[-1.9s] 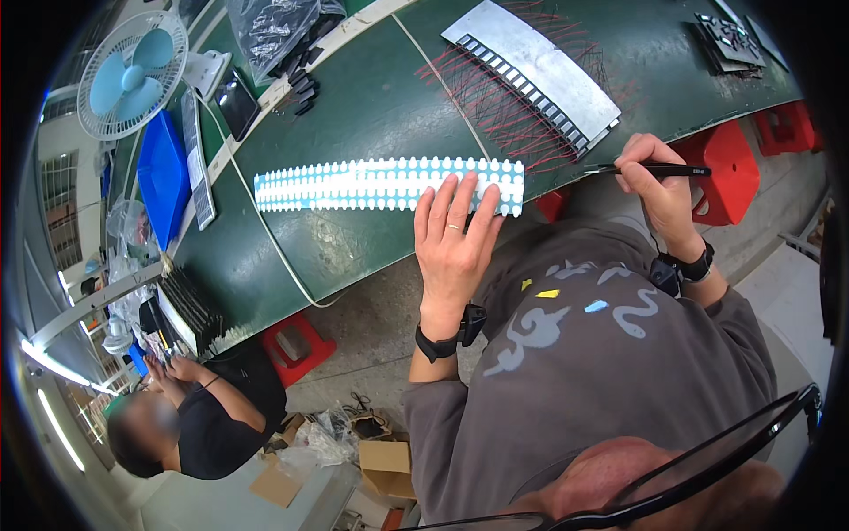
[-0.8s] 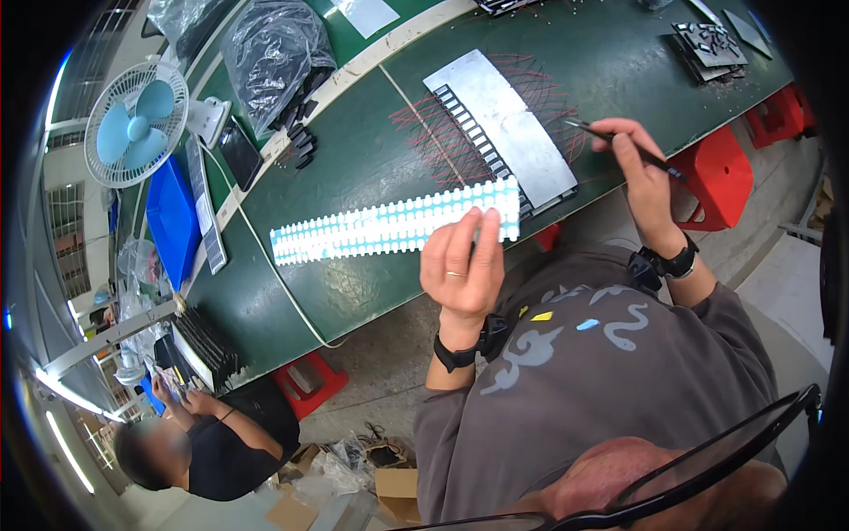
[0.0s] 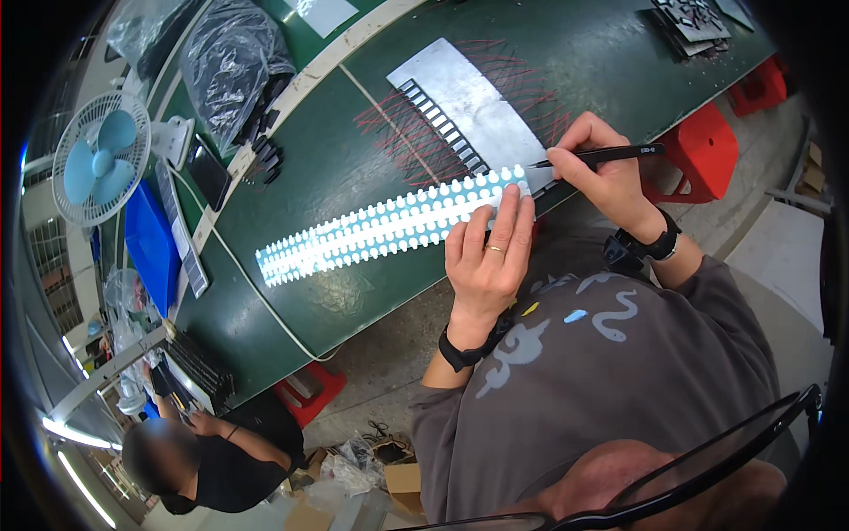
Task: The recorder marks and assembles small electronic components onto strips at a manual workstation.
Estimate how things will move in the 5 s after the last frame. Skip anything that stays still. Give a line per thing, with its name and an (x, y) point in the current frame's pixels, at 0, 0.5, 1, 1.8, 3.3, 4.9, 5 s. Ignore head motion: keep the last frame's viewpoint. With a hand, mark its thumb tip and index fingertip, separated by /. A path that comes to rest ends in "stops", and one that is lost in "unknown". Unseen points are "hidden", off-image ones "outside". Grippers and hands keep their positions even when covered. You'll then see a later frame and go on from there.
blue sheet of white stickers: (391, 226) (389, 235) (396, 252) stops
black tweezers: (597, 155) (589, 164) (584, 159) (576, 132) (551, 137) stops
small white sticker: (519, 171) (519, 171) (511, 175) (497, 160) (470, 160) stops
right hand: (555, 154)/(564, 151) (543, 169)/(558, 168) (536, 160)/(555, 167) (528, 136)/(547, 145) (502, 148)/(520, 145) (500, 156)/(514, 151) (499, 155)/(513, 150)

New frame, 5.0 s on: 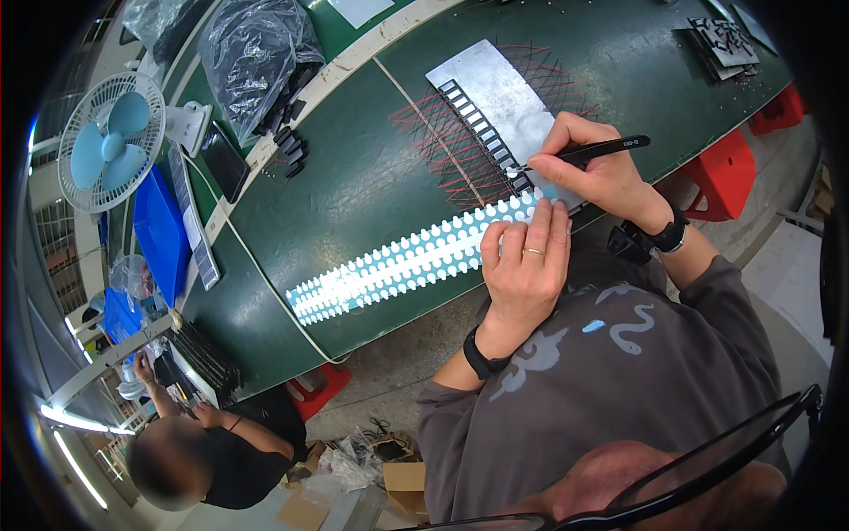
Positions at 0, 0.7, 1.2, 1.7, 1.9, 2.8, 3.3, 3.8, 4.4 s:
black tweezers: (586, 151) (602, 155) (609, 153) (583, 142) (588, 138) (596, 186) (604, 168) (581, 177) (577, 177)
small white sticker: (512, 173) (520, 179) (530, 173) (512, 169) (515, 173) (493, 179) (481, 183) (499, 194) (504, 184)
small black wired component: hidden hidden hidden (517, 177) (517, 177) (519, 182) (482, 183) (501, 192) (505, 185)
left hand: (556, 225)/(556, 207) (558, 226)/(557, 207) (546, 230)/(536, 214) (516, 207)/(509, 190) (502, 198)/(497, 175) (505, 192)/(502, 168) (491, 196)/(468, 161) (508, 208)/(463, 145) (491, 196)/(488, 182)
right hand: (537, 167)/(552, 163) (555, 169)/(567, 170) (561, 157)/(576, 162) (538, 158)/(552, 160) (541, 159)/(554, 161) (540, 194)/(555, 186) (549, 188)/(553, 172) (525, 200)/(527, 182) (523, 192)/(523, 175)

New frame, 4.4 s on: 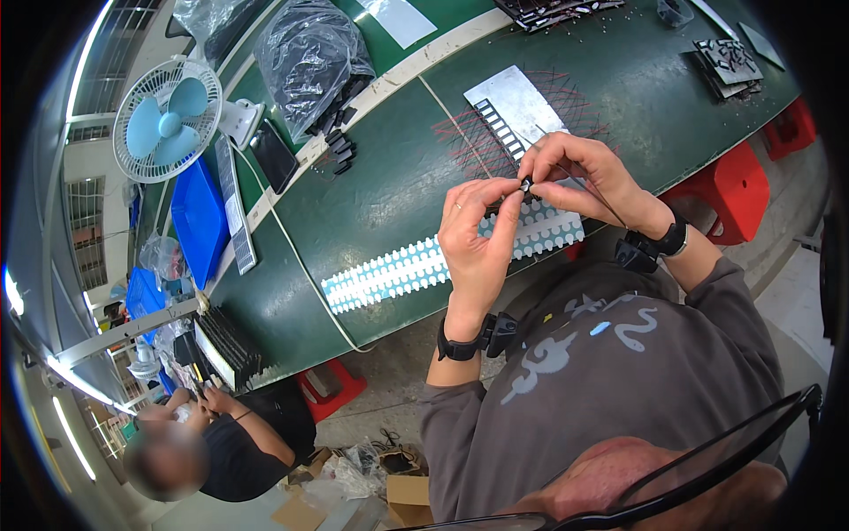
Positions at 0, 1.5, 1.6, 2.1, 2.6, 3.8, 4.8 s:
black tweezers: (588, 182) (601, 177) (603, 183) (600, 205) (599, 190) (564, 183) (580, 211)
left hand: (515, 198)/(512, 185) (533, 208)/(521, 177) (540, 208)/(534, 177) (537, 219)/(560, 176) (529, 204)/(468, 154) (474, 209)/(415, 185) (486, 211)/(448, 179)
right hand: (542, 194)/(541, 180) (582, 179)/(579, 176) (587, 184)/(581, 182) (585, 194)/(581, 191) (564, 190)/(554, 174) (564, 190)/(545, 177) (566, 195)/(546, 182)

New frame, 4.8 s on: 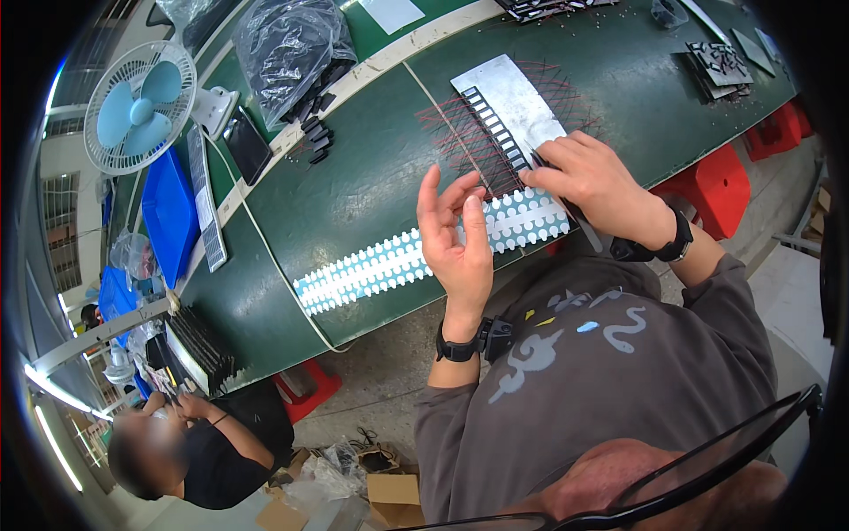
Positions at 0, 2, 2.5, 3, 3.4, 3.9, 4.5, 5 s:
black tweezers: (568, 203) (554, 75) hidden hidden hidden hidden hidden hidden
left hand: (473, 201)/(433, 167) (428, 193)/(378, 167) (423, 190)/(383, 161) (681, 143)/(686, 93) (647, 115)/(643, 71) (755, 178)/(751, 175) unknown
right hand: (556, 187)/(536, 173) (638, 102)/(621, 82) (630, 109)/(622, 96) (679, 283)/(677, 278) (681, 335)/(676, 333) (727, 345)/(721, 345) unknown

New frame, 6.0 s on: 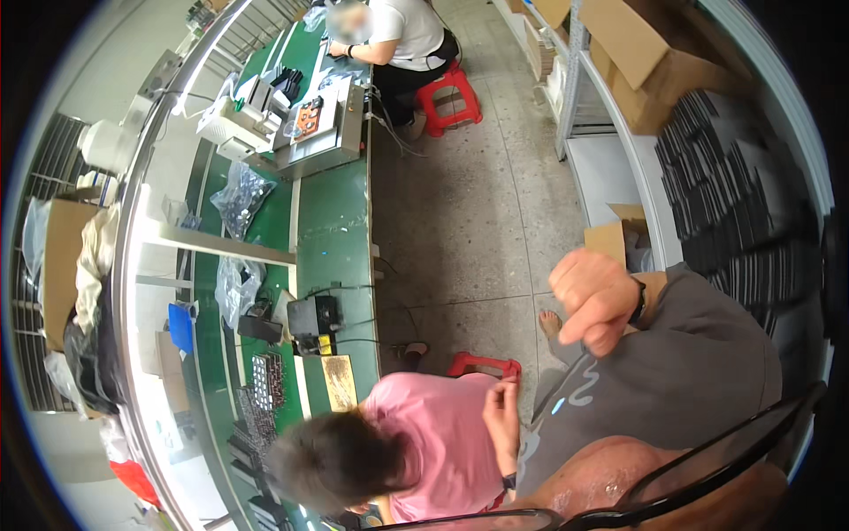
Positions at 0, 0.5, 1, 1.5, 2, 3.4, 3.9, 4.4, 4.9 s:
left hand: (510, 390)/(512, 389) (453, 193)/(453, 197) (441, 43)/(439, 43) outside outside outside outside (306, 8)/(300, 14) (258, 51)/(251, 57)
right hand: (586, 353)/(561, 342) outside outside outside outside outside outside outside/(314, 2) (291, 24)/(291, 25)

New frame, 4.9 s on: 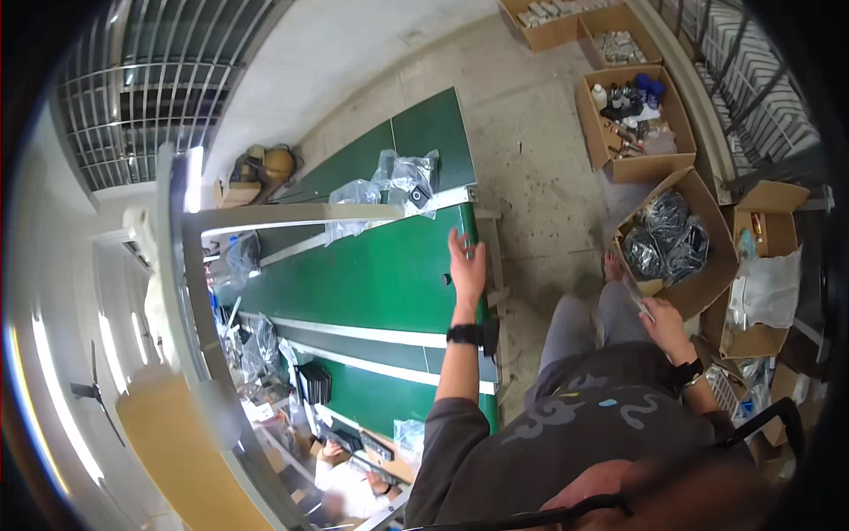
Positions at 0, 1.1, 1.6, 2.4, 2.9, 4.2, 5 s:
large clear zip bag with white label: (352, 207) (352, 207) (352, 207) (371, 186) (370, 177) (346, 182) (346, 182)
left hand: (482, 250)/(454, 232) (433, 197)/(416, 201) (368, 212)/(347, 239) (384, 206)/(383, 237) (377, 206)/(381, 233) (391, 180)/(393, 204) (445, 146)/(447, 167)
right hand: (640, 322)/(642, 310) (487, 118)/(481, 117) (502, 67)/(496, 70) (366, 116)/(356, 123) (358, 152)/(362, 151) (336, 159)/(331, 165) (376, 140)/(378, 145)

